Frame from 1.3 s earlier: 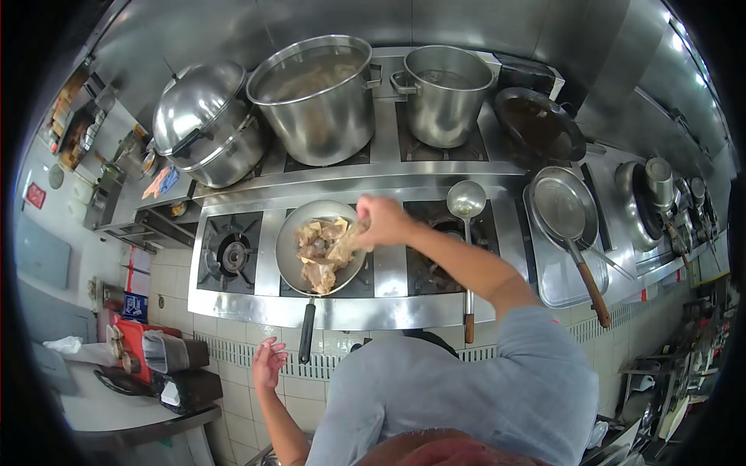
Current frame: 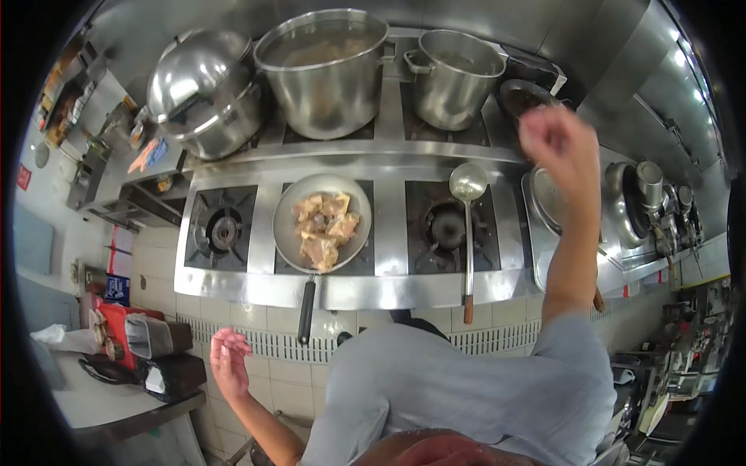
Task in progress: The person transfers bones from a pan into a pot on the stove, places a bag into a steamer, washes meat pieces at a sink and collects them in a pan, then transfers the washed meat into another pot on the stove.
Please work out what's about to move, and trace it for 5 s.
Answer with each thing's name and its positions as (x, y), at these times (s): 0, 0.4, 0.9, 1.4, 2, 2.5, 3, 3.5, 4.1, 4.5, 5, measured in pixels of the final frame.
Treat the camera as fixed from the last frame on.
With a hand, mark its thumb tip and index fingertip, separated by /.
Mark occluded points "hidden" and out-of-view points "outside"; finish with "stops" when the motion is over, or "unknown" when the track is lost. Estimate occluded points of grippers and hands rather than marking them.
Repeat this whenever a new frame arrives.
large meaty bone piece: (319, 252) (319, 252) (320, 252) (320, 250) (420, 87) (463, 64) hidden hidden hidden hidden hidden
brownish bone chunk: (308, 209) (308, 209) (308, 209) (308, 209) (308, 209) (308, 209) (308, 209) (302, 209) (341, 174) (471, 42) (483, 71)
left hand: (224, 345)/(228, 329) (207, 360)/(213, 341) (219, 392)/(221, 375) (237, 374)/(239, 356) (249, 343)/(252, 327) (270, 338)/(271, 324) (239, 346)/(241, 330) (224, 367)/(228, 351) (232, 367)/(234, 350) (255, 328)/(257, 313) (257, 341)/(257, 325)
right hand: (521, 139)/(530, 129) (332, 280)/(341, 260) (307, 244)/(310, 226) (319, 238)/(322, 230) (436, 61)/(441, 58) (459, 47)/(464, 39) (413, 89)/(418, 81) (301, 219)/(296, 210) (335, 178)/(336, 159) (466, 36)/(474, 28) (483, 52)/(484, 46)

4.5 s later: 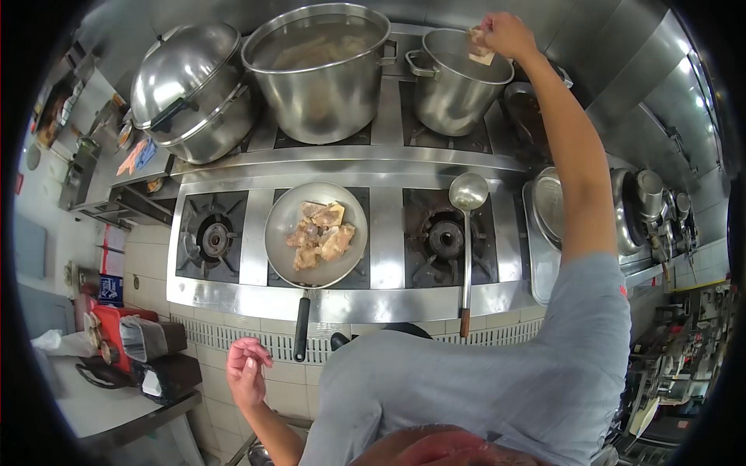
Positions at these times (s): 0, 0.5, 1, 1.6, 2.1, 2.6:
brownish bone chunk: (480, 45) (490, 75) hidden hidden hidden hidden
bone chunk with pale cut end: (329, 216) (329, 216) (329, 216) (325, 217) (330, 193) (471, 45)
left hand: (252, 361)/(253, 343) (255, 376)/(253, 357) (210, 403)/(213, 378) (213, 422)/(215, 401) (229, 401)/(230, 379) (258, 378)/(256, 355)
right hand: (478, 40)/(487, 31) (493, 57)/(493, 50) (344, 290)/(346, 286) (318, 215)/(331, 212) (335, 191)/(344, 185) (473, 34)/(482, 36)

